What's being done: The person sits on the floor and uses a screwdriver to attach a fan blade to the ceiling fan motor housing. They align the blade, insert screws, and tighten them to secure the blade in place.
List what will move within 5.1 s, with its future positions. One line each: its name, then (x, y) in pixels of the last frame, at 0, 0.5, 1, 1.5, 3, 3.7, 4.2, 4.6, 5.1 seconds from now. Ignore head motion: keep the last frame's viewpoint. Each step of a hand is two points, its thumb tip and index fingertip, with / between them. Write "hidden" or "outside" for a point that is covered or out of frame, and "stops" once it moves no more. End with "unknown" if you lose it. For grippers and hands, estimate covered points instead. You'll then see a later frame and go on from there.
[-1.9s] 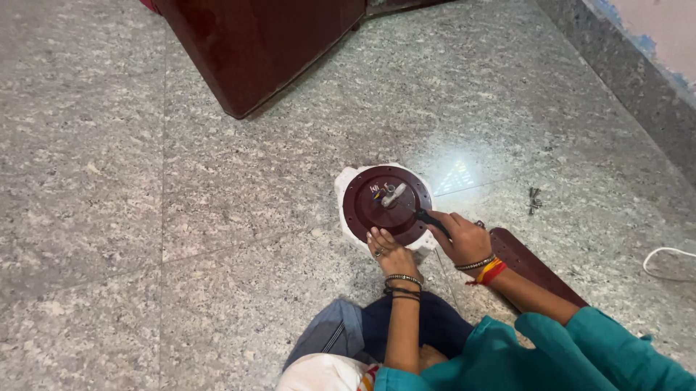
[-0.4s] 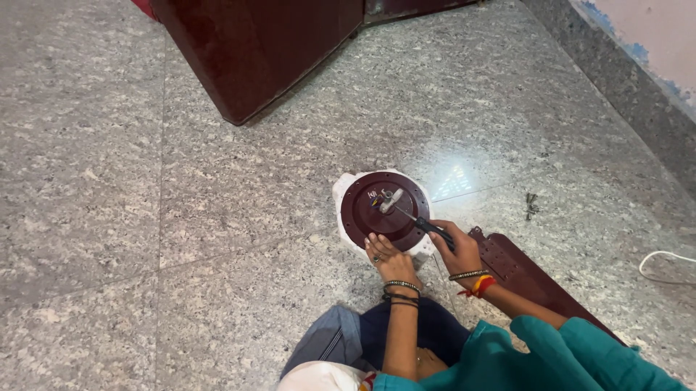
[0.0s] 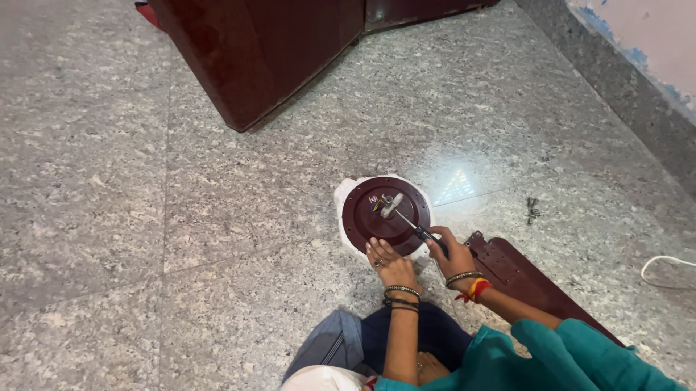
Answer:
black-handled screwdriver: (422, 232) (479, 225) (516, 212) (543, 204) (551, 268) (568, 266) (547, 222) (519, 163) (456, 237)
maroon fan blade: (535, 289) (535, 289) (535, 289) (535, 289) (540, 297) (542, 298) (505, 260) (377, 157) (353, 307)
left hand: (409, 256)/(378, 237) (404, 274)/(380, 238) (400, 269)/(382, 235) (414, 271)/(384, 234) (455, 293)/(463, 287) (456, 297)/(463, 290) (515, 313)/(508, 299) (367, 237)/(356, 225) (325, 330)/(325, 317)
right hand: (428, 241)/(430, 230) (481, 218)/(478, 226) (505, 218)/(503, 216) (539, 205)/(541, 196) (539, 269)/(548, 266) (550, 268)/(550, 267) (524, 232)/(524, 228) (461, 178)/(459, 167) (435, 247)/(427, 239)

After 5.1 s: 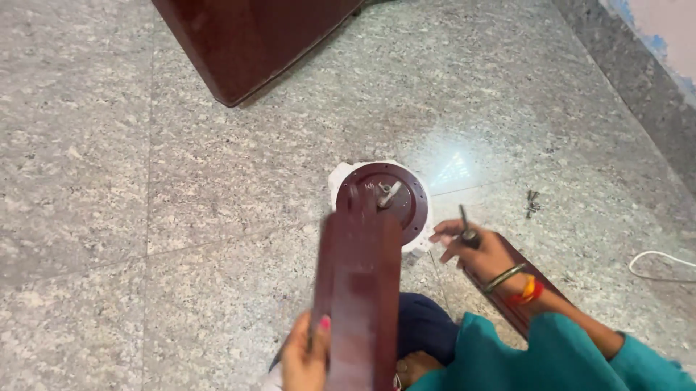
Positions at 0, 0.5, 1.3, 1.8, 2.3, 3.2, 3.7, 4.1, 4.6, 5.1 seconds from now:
black-handled screwdriver: (468, 231) (433, 264) (420, 269) (418, 266) (417, 264) (415, 265) (414, 265) (414, 265) (416, 266) (540, 210)
maroon fan blade: (359, 299) (387, 321) (379, 326) (378, 330) (379, 326) (375, 337) (374, 335) (373, 334) (375, 328) (372, 307)
left hand: (327, 317)/(327, 303) (364, 337)/(354, 327) (413, 315)/(390, 256) (412, 315)/(388, 256) (412, 311)/(389, 258) (409, 303)/(387, 249) stops
right hand: (445, 240)/(437, 231) (414, 276)/(416, 264) (407, 280)/(415, 257) (407, 278)/(411, 258) (407, 278)/(411, 257) (406, 279)/(409, 264) (406, 278)/(410, 272) (405, 278)/(409, 270) (406, 278)/(410, 273) (526, 211)/(529, 209)

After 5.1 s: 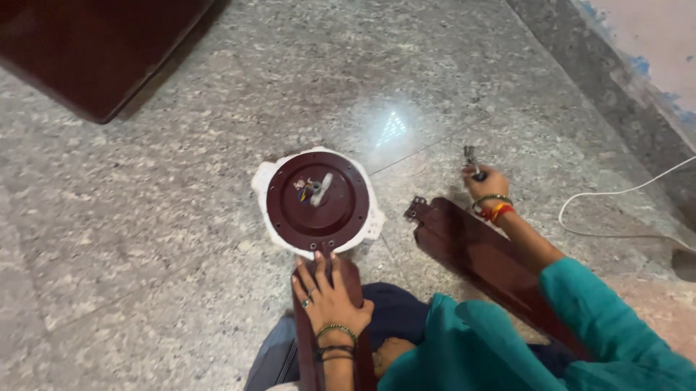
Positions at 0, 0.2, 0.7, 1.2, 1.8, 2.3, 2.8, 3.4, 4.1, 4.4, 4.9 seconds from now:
black-handled screwdriver: (476, 171) (492, 161) (474, 175) (444, 210) (352, 227) (338, 242) (339, 246) (340, 239) (360, 235) (353, 242) (351, 241)
maroon fan blade: (329, 324) (332, 314) (331, 319) (334, 344) (336, 348) (336, 346) (337, 348) (338, 351) (340, 356) stops
small metal screw: hidden hidden hidden (415, 207) (341, 239) (326, 240) (326, 241) (330, 247) (331, 252) stops
right hand: (463, 174)/(466, 171) (486, 165)/(485, 154) (468, 175)/(473, 168) (426, 203)/(418, 204) (346, 239)/(343, 228) (339, 246)/(331, 238) (341, 251)/(329, 239) (336, 251)/(333, 232) (371, 237)/(359, 232) (368, 243)/(353, 240) (365, 239)/(353, 241)

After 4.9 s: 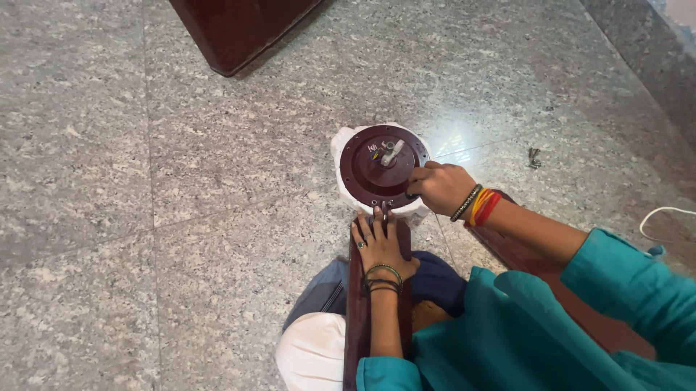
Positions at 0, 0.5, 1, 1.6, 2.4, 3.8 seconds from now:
black-handled screwdriver: (410, 193) (405, 192) (404, 191) (400, 190) (390, 191) (395, 193)
maroon fan blade: (378, 302) (378, 298) (379, 299) (379, 298) (378, 284) (378, 289)
right hand: (424, 193)/(412, 194) (415, 190)/(403, 191) (415, 189)/(402, 189) (412, 189)/(397, 184) (397, 191)/(392, 177) (406, 191)/(392, 172)

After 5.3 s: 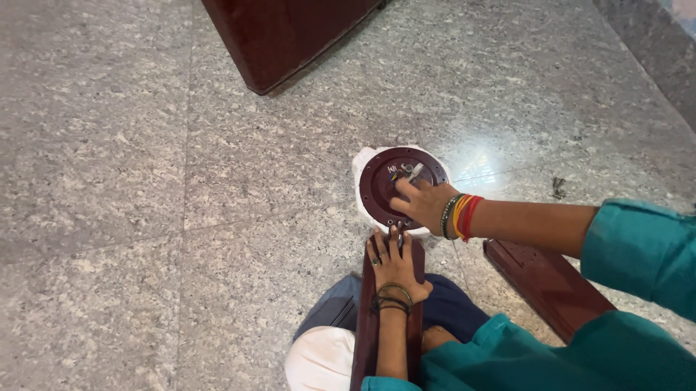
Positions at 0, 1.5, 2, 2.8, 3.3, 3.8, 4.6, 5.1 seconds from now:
right hand: (423, 216)/(402, 201) (415, 214)/(400, 198) (422, 218)/(401, 198) (409, 208)/(405, 198) (421, 218)/(406, 201) (417, 227)/(403, 201) (412, 212)/(411, 204) (422, 211)/(408, 199)

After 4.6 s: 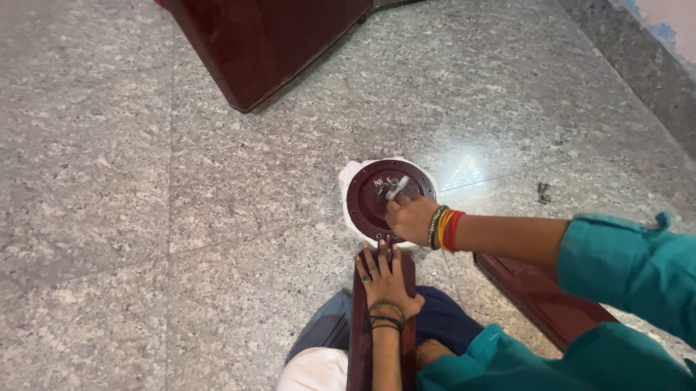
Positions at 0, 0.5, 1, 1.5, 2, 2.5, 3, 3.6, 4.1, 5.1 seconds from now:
right hand: (399, 226)/(398, 218) (409, 224)/(395, 212) (409, 230)/(396, 214) (394, 228)/(400, 211) (393, 225)/(394, 217) (401, 229)/(405, 224) (395, 226)/(396, 221) (411, 227)/(417, 217) (397, 233)/(397, 224) (403, 241)/(410, 229)

